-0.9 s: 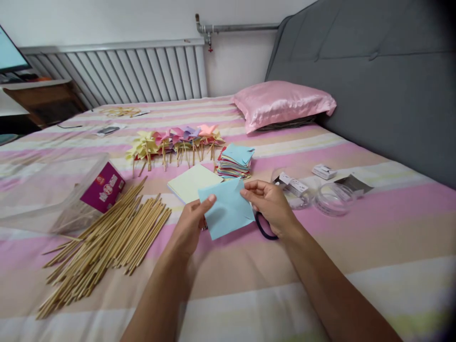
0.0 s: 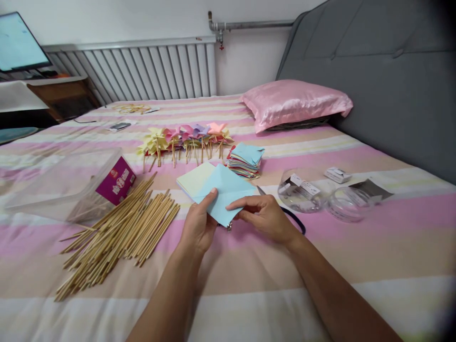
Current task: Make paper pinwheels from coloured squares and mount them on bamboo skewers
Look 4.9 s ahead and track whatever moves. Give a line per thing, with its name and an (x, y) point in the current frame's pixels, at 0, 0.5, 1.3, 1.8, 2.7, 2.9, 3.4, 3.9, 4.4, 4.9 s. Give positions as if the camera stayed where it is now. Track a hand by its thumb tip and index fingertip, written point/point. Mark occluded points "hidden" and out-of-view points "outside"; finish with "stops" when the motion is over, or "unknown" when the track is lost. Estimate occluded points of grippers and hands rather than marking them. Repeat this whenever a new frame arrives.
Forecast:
light blue paper square: (224, 195) (228, 206) (233, 209) (233, 210) (233, 205) (233, 207) (233, 208) (224, 202) (221, 199) (222, 194)
left hand: (219, 190)/(216, 186) (227, 197)/(228, 202) (232, 203)/(234, 204) (237, 205)/(235, 203) (234, 201)/(229, 194) (236, 203)/(232, 195) (234, 202)/(230, 195) (225, 197)/(218, 195) (220, 196)/(215, 194) (225, 194)/(219, 189)
right hand: (233, 214)/(225, 208) (239, 207)/(241, 216) (240, 204)/(249, 210) (239, 207)/(249, 213) (240, 204)/(246, 174) (240, 203)/(246, 176) (244, 195)/(248, 178) (259, 184)/(262, 177) (236, 220)/(224, 213) (234, 206)/(235, 208)

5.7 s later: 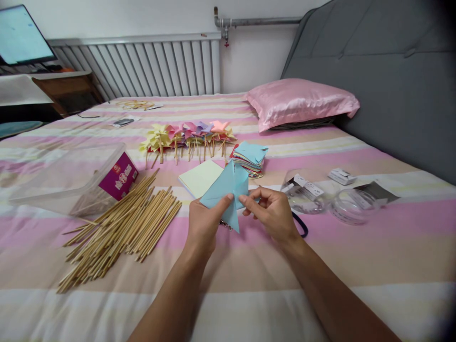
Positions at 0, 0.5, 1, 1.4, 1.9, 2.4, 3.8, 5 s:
light blue paper square: (231, 192) (234, 193) (234, 193) (233, 193) (235, 193) (243, 211) (233, 205) (228, 193)
left hand: (234, 194)/(228, 197) (239, 196)/(232, 198) (241, 197)/(234, 196) (238, 195)/(232, 192) (238, 195)/(232, 195) (241, 200)/(242, 210) (234, 201)/(229, 201) (232, 194)/(227, 196)
right hand: (239, 198)/(245, 206) (240, 197)/(250, 208) (240, 197)/(250, 208) (239, 199)/(252, 204) (243, 196)/(254, 181) (249, 206)/(248, 187) (258, 186)/(266, 173) (237, 199)/(239, 204)

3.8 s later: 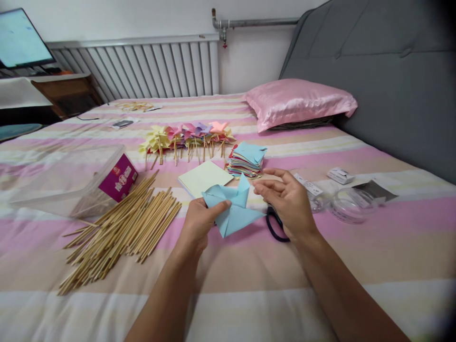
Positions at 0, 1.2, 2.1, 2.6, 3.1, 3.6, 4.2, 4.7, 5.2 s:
light blue paper square: (232, 205) (228, 193) (235, 192) (236, 193) (232, 194) (234, 192) (246, 208) (243, 207) (240, 205)
left hand: (233, 201)/(229, 201) (231, 194)/(226, 197) (239, 196)/(236, 196) (239, 196)/(235, 200) (234, 195)/(229, 197) (238, 195)/(234, 195) (246, 203)/(244, 208) (247, 206)/(241, 211) (244, 204)/(238, 209)
right hand: (257, 186)/(264, 173) (236, 199)/(238, 204) (241, 196)/(249, 204) (240, 198)/(249, 207) (238, 199)/(255, 195) (238, 197)/(240, 196) (248, 206)/(259, 211) (242, 208)/(243, 207) (249, 196)/(251, 199)

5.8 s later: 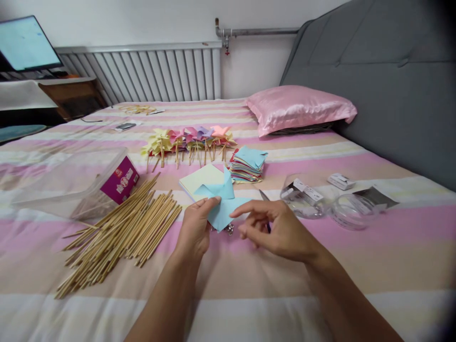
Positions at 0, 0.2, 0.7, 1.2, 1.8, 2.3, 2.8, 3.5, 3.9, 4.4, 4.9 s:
light blue paper square: (223, 200) (223, 201) (227, 196) (230, 195) (233, 196) (234, 196) (234, 197) (205, 188) (208, 189) stops
small metal thumbtack: hidden hidden hidden hidden hidden hidden hidden hidden (230, 230) (234, 220) (239, 221)
left hand: (224, 197)/(219, 202) (223, 198)/(219, 202) (228, 197)/(223, 204) (233, 199)/(230, 206) (237, 201)/(234, 209) (237, 201)/(235, 209) (240, 202)/(235, 213) (209, 191)/(207, 196) (210, 191)/(208, 197) stops
right hand: (242, 225)/(232, 218) (232, 229)/(220, 223) (229, 213)/(229, 216) (236, 204)/(236, 209) (238, 202)/(239, 210) (238, 201)/(240, 210) (239, 202)/(241, 210) (240, 207)/(240, 203) (236, 228)/(229, 228) (236, 217)/(233, 219) (244, 218)/(242, 221)

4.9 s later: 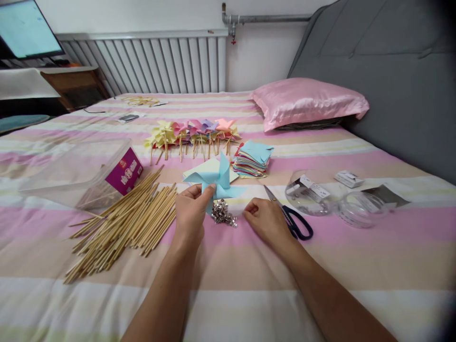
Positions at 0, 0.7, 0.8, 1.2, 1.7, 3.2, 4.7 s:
light blue paper square: (217, 182) (217, 183) (217, 183) (218, 183) (217, 183) (224, 185) (241, 191)
small metal thumbtack: (243, 215) (241, 218) (241, 218) (242, 214) (242, 211) (256, 190) hidden
left hand: (218, 185)/(217, 190) (218, 185)/(217, 190) (218, 185)/(217, 191) (220, 185)/(218, 191) (219, 185)/(217, 190) (227, 188)/(225, 194) (244, 197)/(239, 207)
right hand: (248, 212)/(246, 215) (249, 218)/(242, 217) (246, 216)/(242, 219) (249, 212)/(244, 213) (249, 211)/(242, 211) (257, 191)/(256, 192) (245, 199)/(246, 202)

